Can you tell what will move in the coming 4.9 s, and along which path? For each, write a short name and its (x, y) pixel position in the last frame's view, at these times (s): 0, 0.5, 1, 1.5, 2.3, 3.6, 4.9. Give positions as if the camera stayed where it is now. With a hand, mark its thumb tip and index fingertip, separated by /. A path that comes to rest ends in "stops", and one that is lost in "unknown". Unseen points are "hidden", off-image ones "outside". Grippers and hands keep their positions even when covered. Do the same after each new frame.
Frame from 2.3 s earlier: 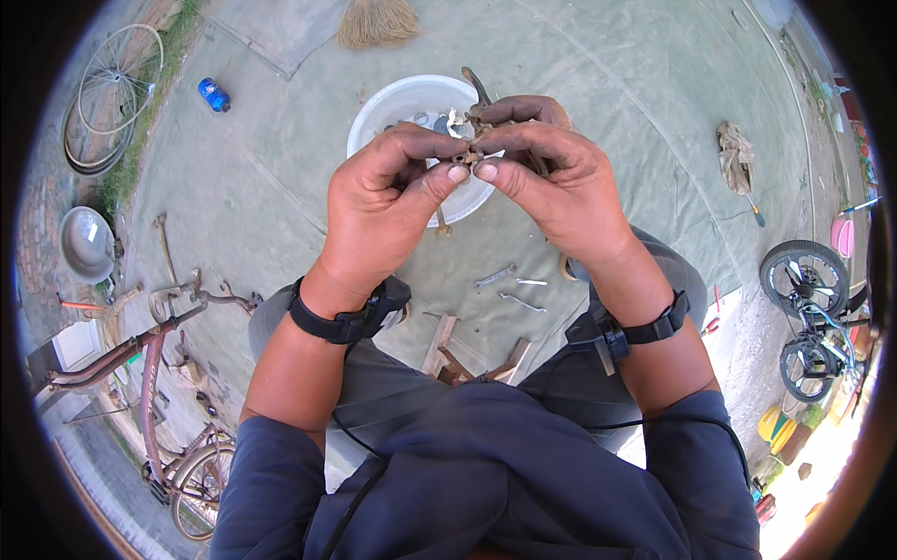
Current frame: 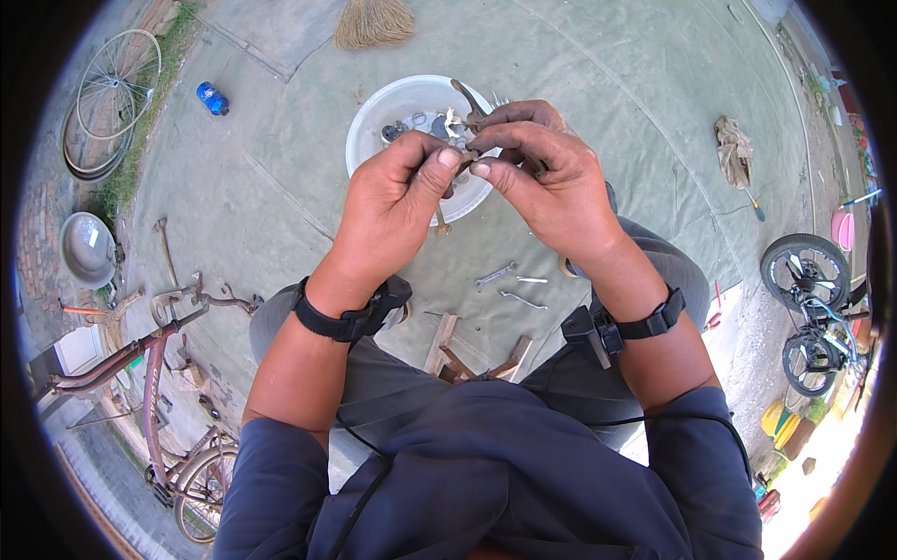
rusty bicycle brake caliper: (485, 126) (491, 135) (487, 134) (511, 113) (524, 119) (468, 177) (493, 146)
small rusty clamp bolt: (465, 157) (468, 159) (470, 161) (414, 125) (447, 142) hidden (474, 165)
left hand: (449, 152)/(454, 161) (421, 132)/(442, 136) (461, 158)/(467, 161) (398, 121)/(410, 130) (434, 135)/(443, 147) (428, 132)/(438, 138) (462, 167)/(461, 157)
right hand: (485, 169)/(479, 145) (498, 157)/(493, 135) (492, 173)/(486, 148) (533, 127)/(535, 90) (551, 126)/(528, 81) (500, 214)/(472, 165) (502, 170)/(491, 150)

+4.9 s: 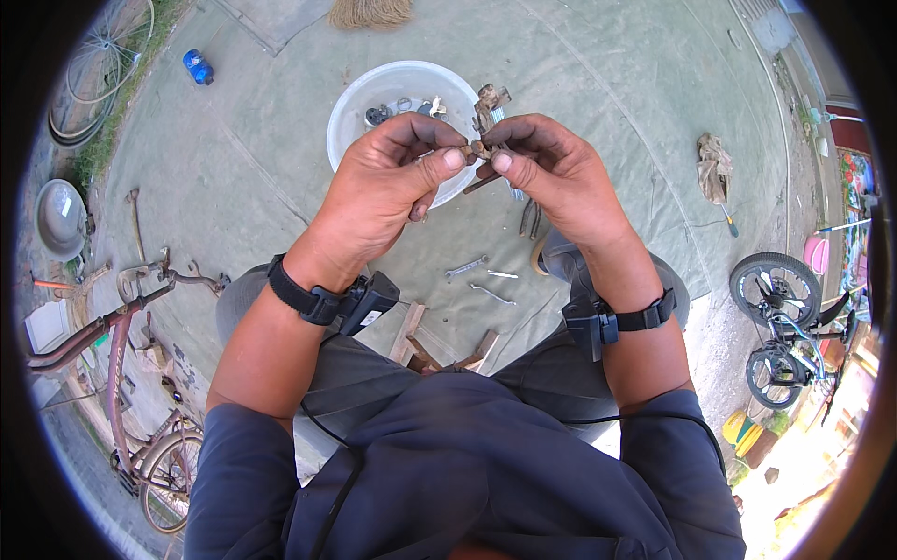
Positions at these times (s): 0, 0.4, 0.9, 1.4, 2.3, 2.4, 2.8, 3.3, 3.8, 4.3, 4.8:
rusty bicycle brake caliper: (489, 134) (490, 134) (493, 132) (495, 133) (499, 132) (502, 133) (509, 133) (498, 139) (495, 140) (498, 137) (507, 140)
left hand: (457, 152)/(455, 142) (461, 158)/(457, 145) (461, 158)/(460, 141) (464, 159)/(464, 144) (454, 149)/(464, 129) (453, 149)/(464, 130) (456, 152)/(468, 140) (469, 159)/(469, 150) (465, 153)/(463, 165) (465, 159)/(462, 158) (451, 158)/(447, 142)
right hand: (497, 159)/(485, 139) (495, 157)/(484, 139) (497, 153)/(484, 139) (498, 150)/(486, 136) (495, 154)/(487, 136) (498, 150)/(487, 134) (498, 150)/(494, 122) (490, 162)/(483, 141) (486, 161)/(479, 142) (490, 157)/(480, 137) (498, 170)/(492, 151)

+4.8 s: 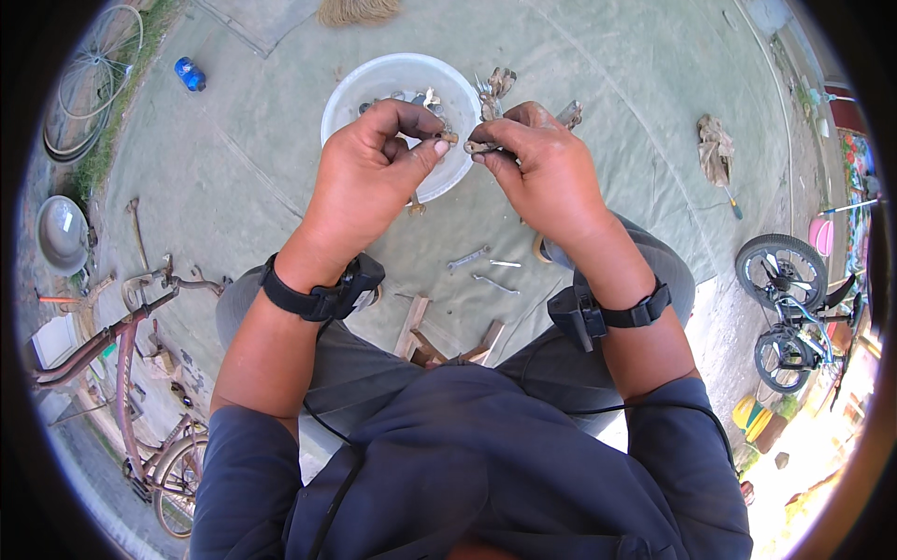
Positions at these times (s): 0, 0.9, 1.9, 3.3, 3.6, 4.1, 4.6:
rusty bicycle brake caliper: (498, 126) (499, 129) (495, 140) (502, 141) (495, 142) stops
small rusty clamp bolt: (448, 137) hidden (475, 136) (481, 125) (476, 128) stops
left hand: (441, 148)/(435, 131) (450, 163)/(465, 149) (454, 149)/(455, 134) (456, 141)/(467, 135) (458, 136)/(467, 126) (454, 134)/(469, 128) (453, 128)/(464, 136)
right hand: (491, 158)/(483, 138) (487, 164)/(481, 151) (476, 155)/(480, 136) (505, 108)/(483, 119) (496, 118)/(483, 119) (493, 122)/(483, 125) (490, 128)/(480, 120)

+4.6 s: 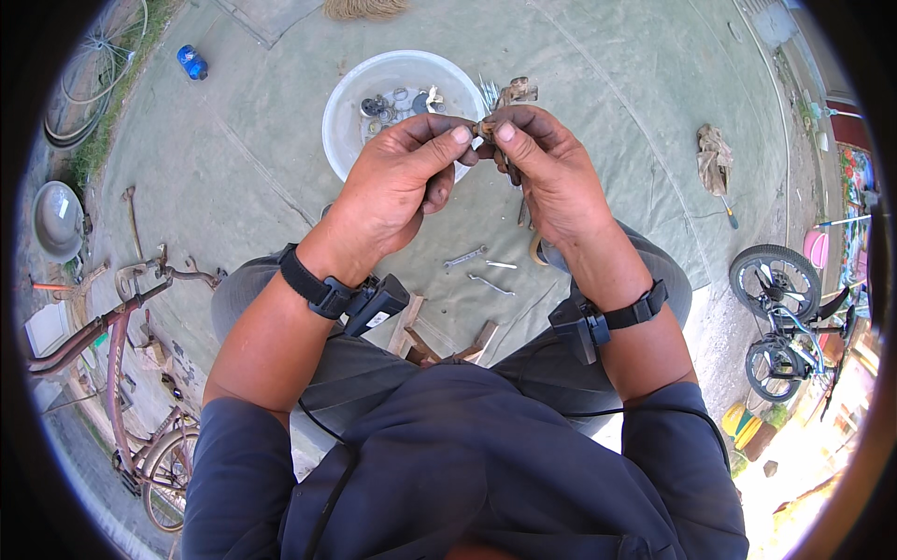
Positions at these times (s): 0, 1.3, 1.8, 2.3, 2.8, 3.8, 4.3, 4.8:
left hand: (462, 127)/(472, 136) (463, 124)/(467, 149) (469, 143)/(467, 131) (467, 140)/(466, 135) (462, 135)/(464, 145) (455, 117)/(470, 155) (467, 136)/(462, 148) (468, 130)/(469, 150)

